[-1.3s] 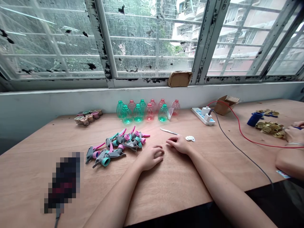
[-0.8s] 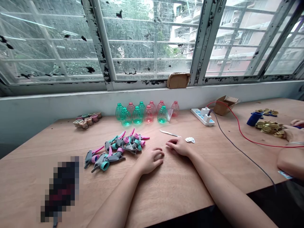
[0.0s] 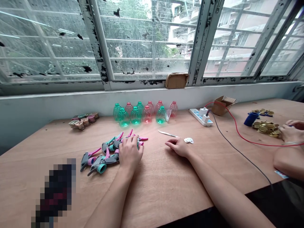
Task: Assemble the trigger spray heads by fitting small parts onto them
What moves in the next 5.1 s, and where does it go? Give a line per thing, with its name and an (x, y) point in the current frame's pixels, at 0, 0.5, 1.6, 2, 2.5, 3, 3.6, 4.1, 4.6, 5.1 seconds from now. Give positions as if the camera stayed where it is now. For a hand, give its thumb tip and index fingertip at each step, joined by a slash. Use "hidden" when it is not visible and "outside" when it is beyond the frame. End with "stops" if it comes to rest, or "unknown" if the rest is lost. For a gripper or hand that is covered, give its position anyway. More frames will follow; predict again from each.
small white washer: hidden hidden (190, 140) (165, 145) (160, 150) (160, 151) hidden hidden hidden (158, 151)
left hand: (140, 144)/(139, 136) (138, 144)/(137, 139) (160, 158)/(164, 150) (158, 157)/(163, 150) (157, 157)/(163, 149) (158, 157)/(163, 148) (158, 156)/(163, 148) (158, 156)/(163, 148) (158, 156)/(164, 149) (157, 156)/(161, 147)
right hand: (167, 143)/(167, 147) (166, 144)/(166, 147) (190, 142)/(191, 142) (166, 147)/(166, 146) (160, 151)/(161, 149) (161, 151)/(161, 150) (160, 152)/(160, 151) (160, 152)/(160, 152) (160, 153)/(159, 153) (164, 147)/(161, 146)

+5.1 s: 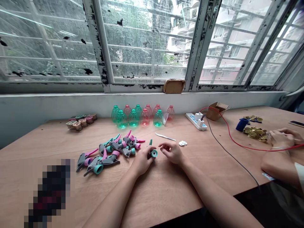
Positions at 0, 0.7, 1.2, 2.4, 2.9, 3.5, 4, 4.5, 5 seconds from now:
grey spray head with teal collar: (152, 153) (159, 142) (163, 137) (159, 136) stops
grey spray head with pink collar: (135, 145) (135, 145) (138, 144) (149, 145) (156, 155) (156, 155) (152, 151) stops
small white washer: hidden hidden hidden hidden (185, 144) (184, 143) (163, 145) (154, 152) hidden
left hand: (153, 157)/(157, 149) (152, 156)/(157, 147) (139, 148)/(141, 143) (148, 151)/(155, 144) (154, 160)/(162, 152) (155, 161)/(162, 153) (153, 156)/(157, 148) (154, 156)/(157, 148) (154, 157)/(158, 151)
right hand: (161, 149)/(157, 148) (160, 147)/(161, 143) (164, 141)/(164, 137) (185, 140)/(182, 139) (186, 145)/(184, 143) (184, 145)/(183, 143) (164, 147)/(164, 144) (156, 154)/(154, 151) (156, 153)/(155, 154)

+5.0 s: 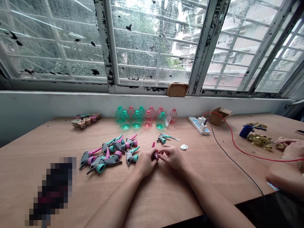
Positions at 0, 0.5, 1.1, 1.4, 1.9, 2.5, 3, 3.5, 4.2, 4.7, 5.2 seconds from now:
grey spray head with pink collar: (155, 154) (155, 155) (155, 154) (156, 153) (155, 151) (155, 136) (154, 139) stops
grey spray head with teal collar: (132, 157) (132, 157) (132, 157) (132, 157) (132, 157) (132, 157) (132, 157) (135, 155) (146, 155) stops
left hand: (157, 159)/(161, 153) (157, 159)/(161, 157) (157, 159)/(160, 151) (157, 158)/(160, 150) (155, 157)/(158, 151) (152, 140)/(158, 134) (142, 137)/(148, 134) (136, 157)/(142, 154) (148, 160)/(152, 152) stops
right hand: (158, 155)/(157, 156) (157, 156)/(156, 157) (162, 156)/(157, 155) (164, 157)/(158, 157) (173, 146)/(169, 146) (184, 143)/(182, 140) (188, 144)/(186, 143) (186, 147)/(183, 143) (185, 146)/(184, 146) (182, 144)/(183, 145) (183, 143)/(182, 144)

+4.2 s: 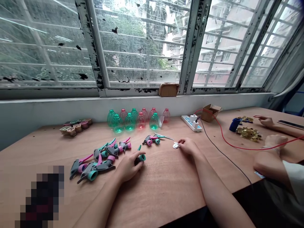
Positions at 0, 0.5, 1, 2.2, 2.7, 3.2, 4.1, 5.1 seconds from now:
small white washer: hidden (177, 144) (177, 144) (142, 157) hidden hidden hidden (145, 160)
right hand: (179, 145)/(178, 145) (176, 143)/(176, 145) (177, 142)/(176, 143) (144, 161)/(142, 161) (144, 162)/(141, 159) (145, 160)/(143, 160) (147, 160)/(146, 160) (149, 161)/(146, 160)

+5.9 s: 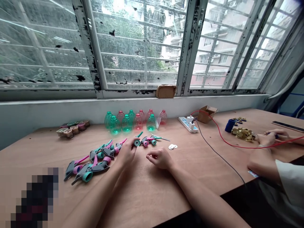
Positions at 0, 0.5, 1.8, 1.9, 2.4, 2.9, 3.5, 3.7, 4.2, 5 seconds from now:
grey spray head with pink collar: (119, 148) hidden (144, 154) (147, 158) (144, 159) stops
small white washer: hidden hidden (176, 146) (178, 147) (153, 151) (149, 155) (144, 159) stops
left hand: (136, 145)/(140, 140) (135, 142)/(141, 136) (147, 157)/(146, 151) (149, 163)/(150, 154) (146, 163)/(149, 158) (147, 163)/(150, 158) (147, 162)/(150, 157) (147, 162)/(150, 157) (148, 163)/(152, 156) (146, 163)/(150, 154)
right hand: (148, 157)/(148, 159) (151, 152)/(151, 154) (178, 148)/(177, 146) (179, 148)/(178, 147) (152, 153)/(152, 153) (145, 158)/(145, 158) (146, 159)/(144, 159) (147, 159)/(144, 160) (145, 160)/(144, 161) (149, 156)/(146, 156)

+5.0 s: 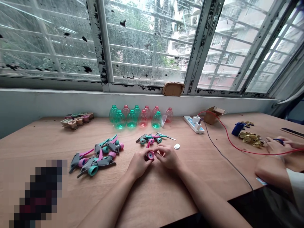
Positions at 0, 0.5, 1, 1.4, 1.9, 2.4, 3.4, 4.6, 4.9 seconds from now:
grey spray head with pink collar: (150, 155) (137, 141) (137, 138) (136, 141) stops
grey spray head with pink collar: (115, 148) (115, 148) (115, 148) (118, 147) (120, 146) (121, 146) (149, 157) stops
small white washer: (151, 155) (138, 142) hidden hidden hidden hidden hidden hidden hidden
small white washer: hidden hidden hidden hidden (176, 146) (176, 147) (152, 157) hidden hidden
left hand: (152, 159)/(156, 151) (137, 146)/(140, 139) (134, 141)/(140, 136) (123, 142)/(128, 137) (123, 148)/(125, 142) (125, 148)/(126, 142) (151, 163)/(155, 155) (151, 163)/(156, 152) (151, 163)/(156, 152)
right hand: (156, 153)/(152, 153) (159, 147)/(158, 149) (170, 137)/(169, 141) (179, 145)/(176, 143) (178, 147)/(176, 146) (176, 147)/(176, 146) (153, 157)/(153, 156) (152, 159)/(149, 159) (151, 160)/(149, 159)

